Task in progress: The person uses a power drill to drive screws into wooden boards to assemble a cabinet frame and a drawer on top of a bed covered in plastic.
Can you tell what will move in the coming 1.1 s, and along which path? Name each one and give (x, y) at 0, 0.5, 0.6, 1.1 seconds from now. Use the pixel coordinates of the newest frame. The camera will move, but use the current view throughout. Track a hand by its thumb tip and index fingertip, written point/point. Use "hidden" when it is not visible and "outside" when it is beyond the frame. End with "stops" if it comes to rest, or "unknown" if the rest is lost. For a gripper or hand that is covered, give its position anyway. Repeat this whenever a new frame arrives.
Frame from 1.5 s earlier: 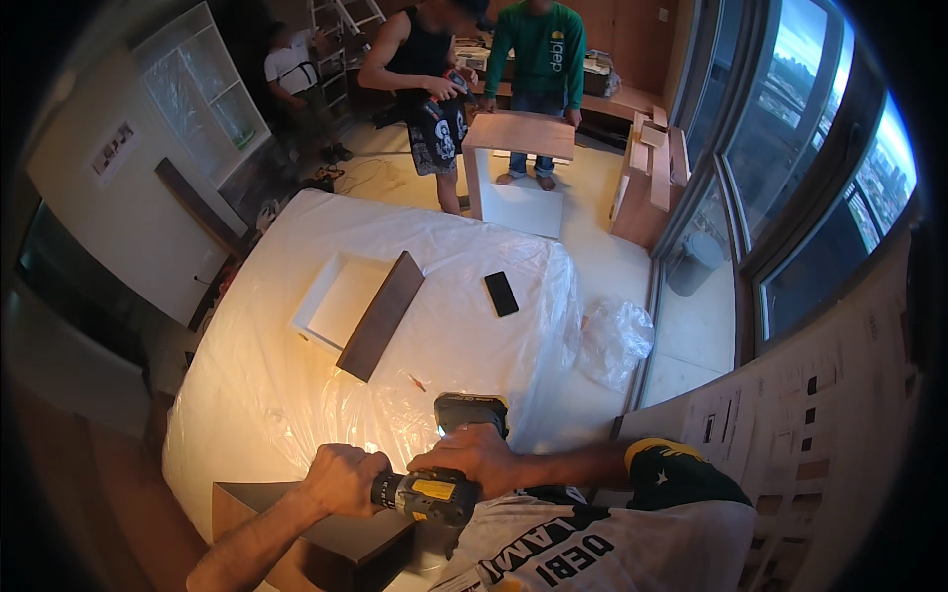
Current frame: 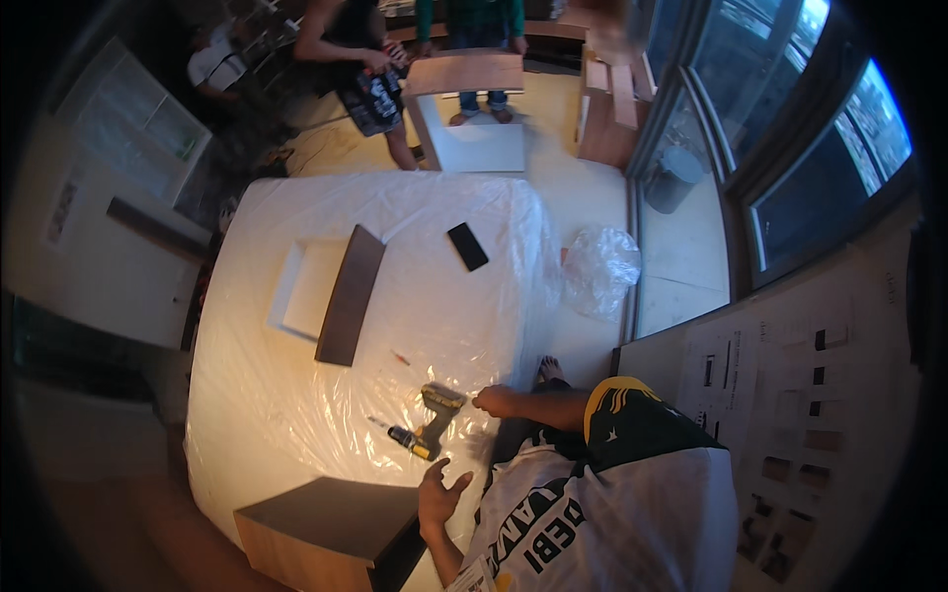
left hand: (473, 476)/(447, 462) (503, 327)/(481, 330) (504, 307)/(486, 312) (528, 228)/(523, 227)
right hand: (485, 411)/(479, 405) (614, 291)/(617, 294) (627, 285)/(630, 292) (631, 276)/(633, 281)

